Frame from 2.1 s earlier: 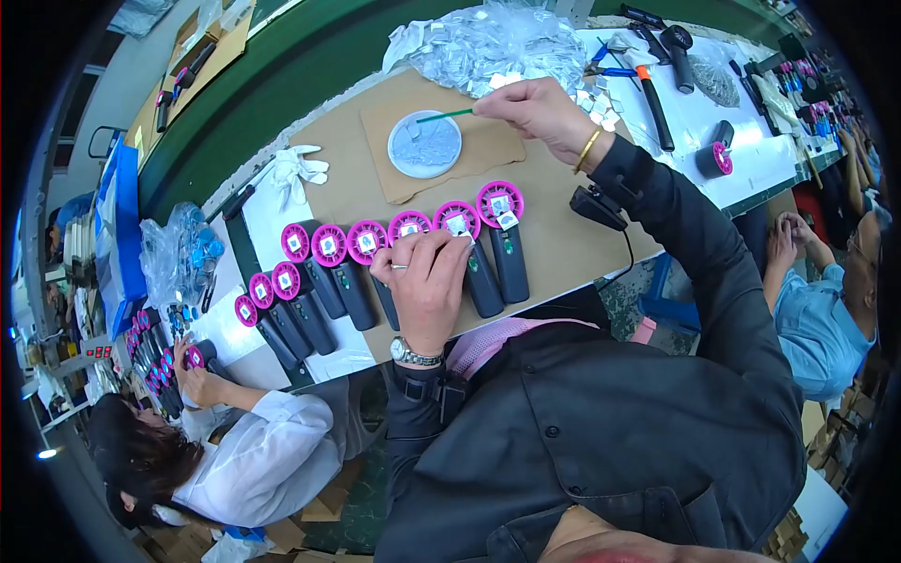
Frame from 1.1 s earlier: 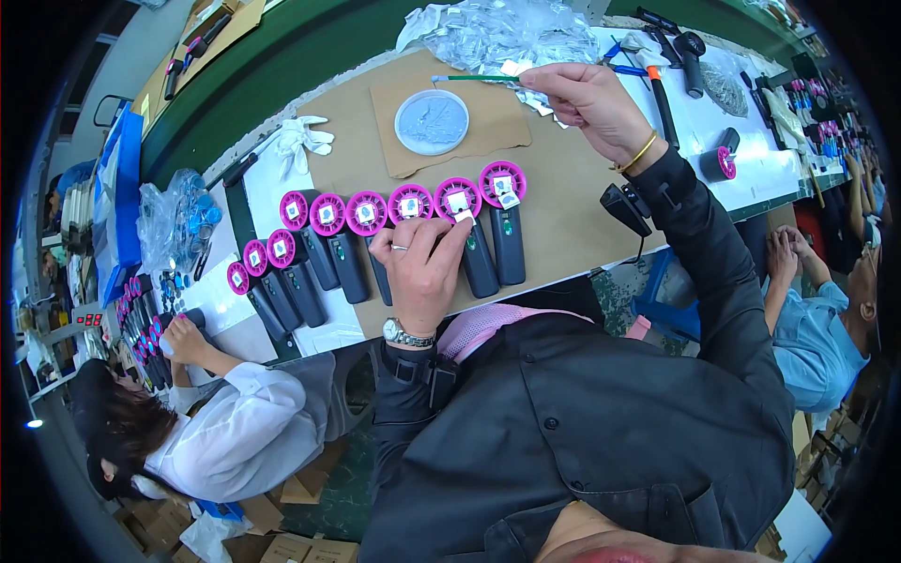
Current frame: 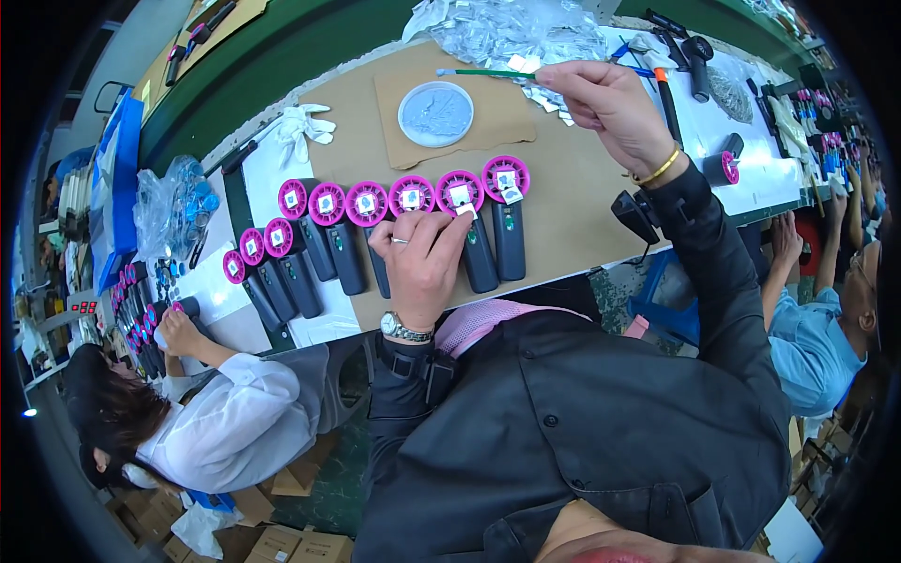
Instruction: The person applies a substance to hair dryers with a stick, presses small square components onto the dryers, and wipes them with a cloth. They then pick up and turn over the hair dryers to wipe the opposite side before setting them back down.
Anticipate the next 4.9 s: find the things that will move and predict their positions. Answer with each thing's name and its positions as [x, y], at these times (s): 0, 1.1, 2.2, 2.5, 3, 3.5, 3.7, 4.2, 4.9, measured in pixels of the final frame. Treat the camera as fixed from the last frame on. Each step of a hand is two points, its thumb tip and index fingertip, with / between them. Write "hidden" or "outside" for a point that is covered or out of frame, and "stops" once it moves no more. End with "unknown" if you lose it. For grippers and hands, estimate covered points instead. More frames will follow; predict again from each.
green applicator stick: [489, 73] [486, 211] [493, 217] [496, 222] [530, 183] [484, 128] stops
small square metal plate: hidden hidden hidden hidden hidden hidden hidden [613, 115] [530, 166]
left hand: [461, 231]/[465, 215] [459, 230]/[460, 219] [455, 229]/[451, 220] stops
right hand: [551, 78]/[532, 77] [545, 241]/[513, 224] [554, 236]/[534, 228] [552, 244]/[539, 238] [553, 202]/[545, 187] [501, 123]/[501, 111] [610, 106]/[607, 98] [618, 120]/[616, 110] [543, 169]/[536, 155]

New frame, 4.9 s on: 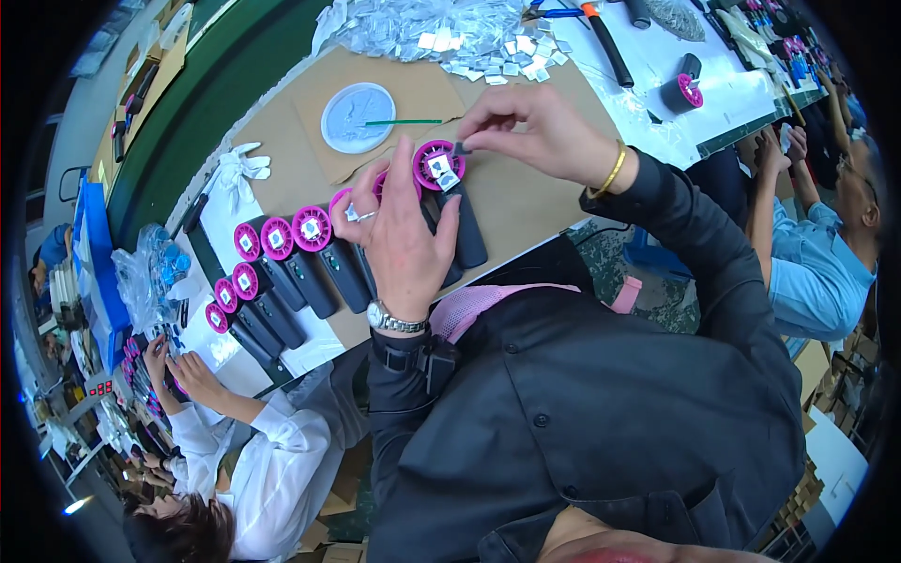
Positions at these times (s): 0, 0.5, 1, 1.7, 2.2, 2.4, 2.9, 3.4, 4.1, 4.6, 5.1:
small square metal plate: [460, 146] [446, 170] stops
right hand: [475, 145]/[464, 133] [451, 163]/[449, 156] [450, 162]/[446, 158] [447, 158]/[453, 147] [452, 158]/[453, 147] [456, 155]/[454, 148] [457, 153]/[456, 149] [457, 154]/[452, 150] [459, 157]/[458, 151] [459, 156]/[460, 150] [451, 164]/[456, 152]

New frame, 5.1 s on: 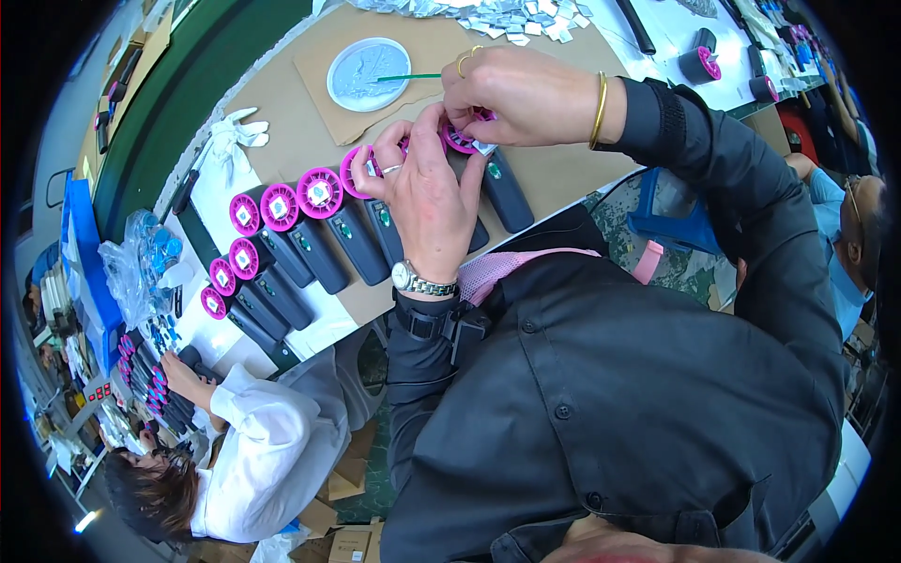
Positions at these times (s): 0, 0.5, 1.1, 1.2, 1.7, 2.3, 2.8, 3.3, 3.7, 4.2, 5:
small square metal plate: [466, 135] [474, 143] [488, 99] [513, 124] [514, 161] [483, 121] [470, 130] stops
left hand: [476, 156]/[441, 102] [481, 159]/[445, 105] [472, 160]/[436, 112] [463, 165]/[431, 123] [485, 181]/[480, 167] [465, 156]/[457, 123] [482, 159]/[435, 87] [476, 157]/[428, 80] [477, 155]/[432, 84] stops
right hand: [470, 124]/[474, 111] [473, 123]/[481, 114] [512, 108]/[507, 86] [530, 126]/[529, 114] [531, 170]/[536, 167] [498, 120]/[489, 108] [470, 119]/[473, 112] [472, 124]/[472, 116] [471, 118]/[470, 111] [475, 115]/[477, 109] [472, 105]/[476, 99]

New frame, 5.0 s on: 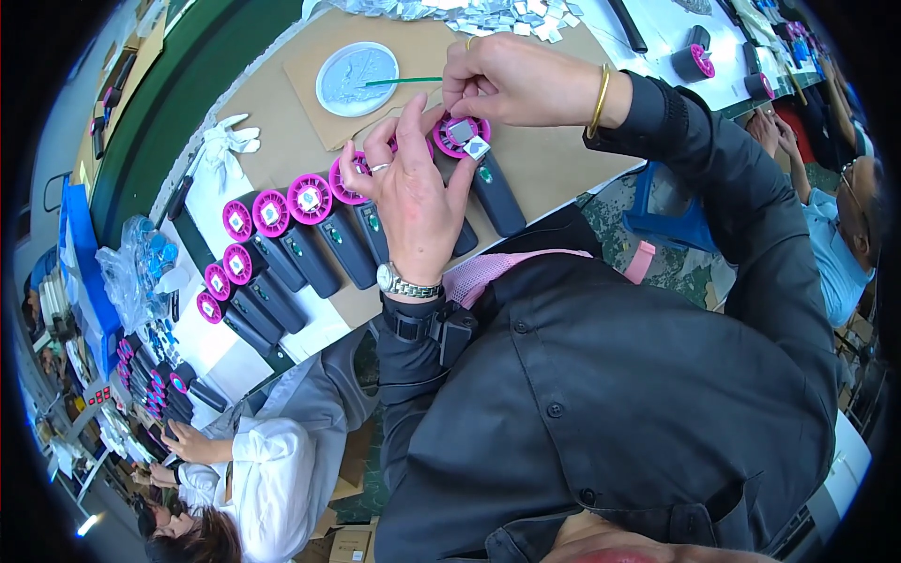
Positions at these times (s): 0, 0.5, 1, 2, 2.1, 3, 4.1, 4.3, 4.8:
white wiping cloth: outside outside outside outside outside outside [214, 81] [270, 143] [370, 185]
left hand: [469, 159]/[422, 94] [472, 158]/[425, 92] [475, 158]/[434, 95] [471, 161]/[421, 96] [470, 164]/[419, 99] [326, 200]/[295, 180] [299, 147]/[253, 133] [306, 160]/[264, 148] [355, 226]/[336, 183]
right hand: [459, 108]/[464, 102] [458, 127]/[466, 104] [466, 134]/[479, 112] [455, 69]/[479, 70] [468, 48]/[489, 58] outside outside/[246, 20] [311, 23]/[272, 108] [358, 180]/[329, 112]

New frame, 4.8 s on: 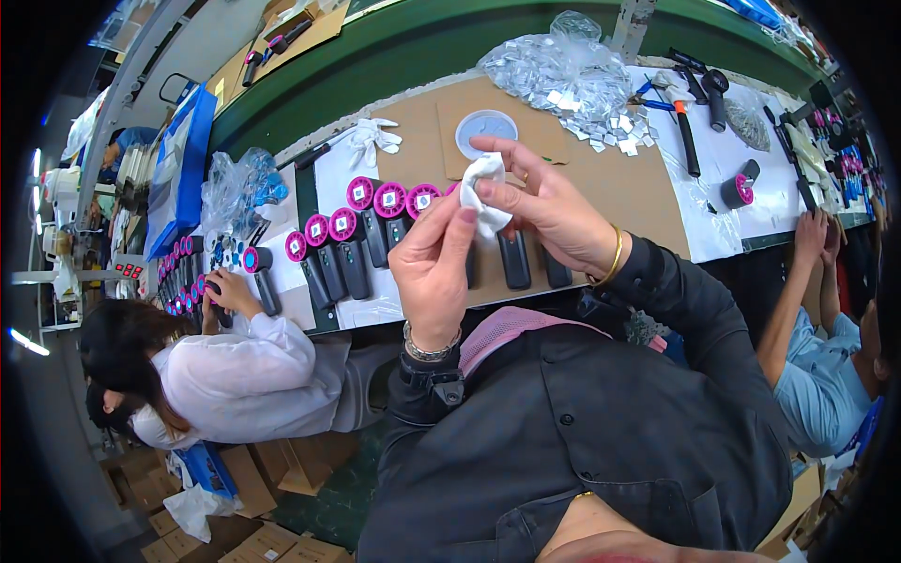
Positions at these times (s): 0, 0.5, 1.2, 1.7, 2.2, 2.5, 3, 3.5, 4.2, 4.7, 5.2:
small square metal plate: hidden hidden hidden hidden hidden hidden [597, 151] [601, 155] [554, 170] [501, 199] [503, 202]
white wiping cloth: [484, 194] [481, 204] [477, 202] [476, 197] [406, 108] [416, 109] stops
left hand: [467, 212]/[466, 184] [458, 202]/[461, 185] [471, 217]/[465, 196] [449, 190]/[449, 176] [390, 109]/[387, 110] [388, 136]/[385, 147] [473, 222]/[452, 192] [503, 233]/[490, 173] [503, 231]/[489, 171] [508, 227]/[487, 164] [506, 225]/[484, 161]
right hand: [481, 185]/[472, 146] [481, 196]/[467, 168] [482, 199]/[457, 169] [492, 196]/[457, 187] [643, 130]/[628, 138] [628, 147]/[633, 148] [602, 152]/[610, 150] [610, 148]/[605, 154] [560, 170]/[551, 159] [507, 190]/[506, 183] [507, 194]/[506, 188]

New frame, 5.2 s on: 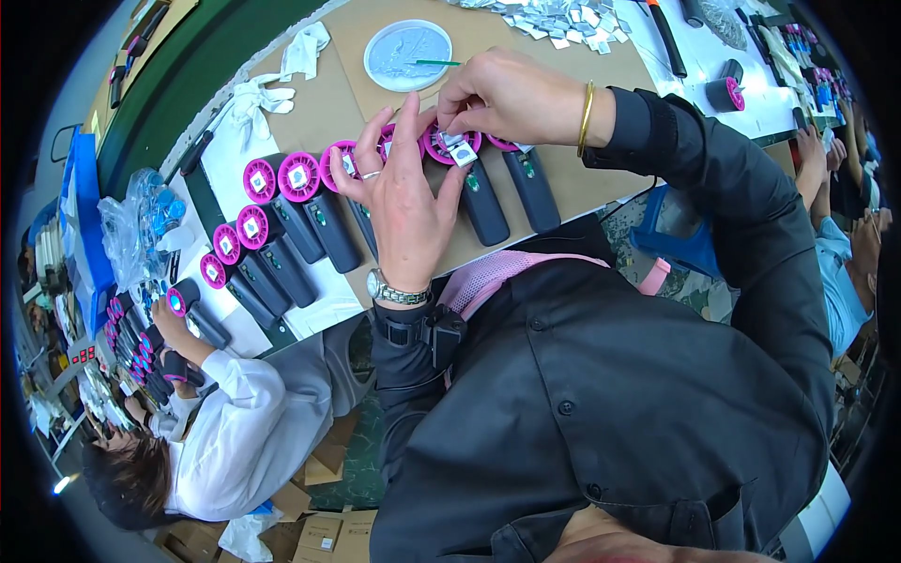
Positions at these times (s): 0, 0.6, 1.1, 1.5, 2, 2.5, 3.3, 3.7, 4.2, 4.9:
white square wired chip: [524, 141] [524, 141] [524, 141] [524, 141] [524, 141] [516, 137] [504, 125] [502, 126] [502, 127] hidden
white square wired chip: [462, 153] [464, 153] [465, 156] [465, 152] [465, 156] [465, 156] [465, 156] [465, 156] [465, 156] [445, 141]
left hand: [461, 166]/[415, 92] [461, 169]/[418, 97] [461, 167]/[420, 102] [464, 164]/[420, 102] [468, 174]/[448, 106] [499, 155]/[500, 84] [503, 149]/[492, 76] [501, 147]/[488, 80] [492, 161]/[476, 95] [452, 166]/[425, 101]
right hand: [455, 126]/[451, 119] [456, 130]/[453, 119] [456, 136]/[454, 104] [455, 129]/[452, 105] [545, 129]/[549, 108] [535, 144]/[537, 126] [522, 134]/[510, 112] [524, 145]/[508, 121] [521, 157]/[502, 120] [472, 151]/[457, 136]

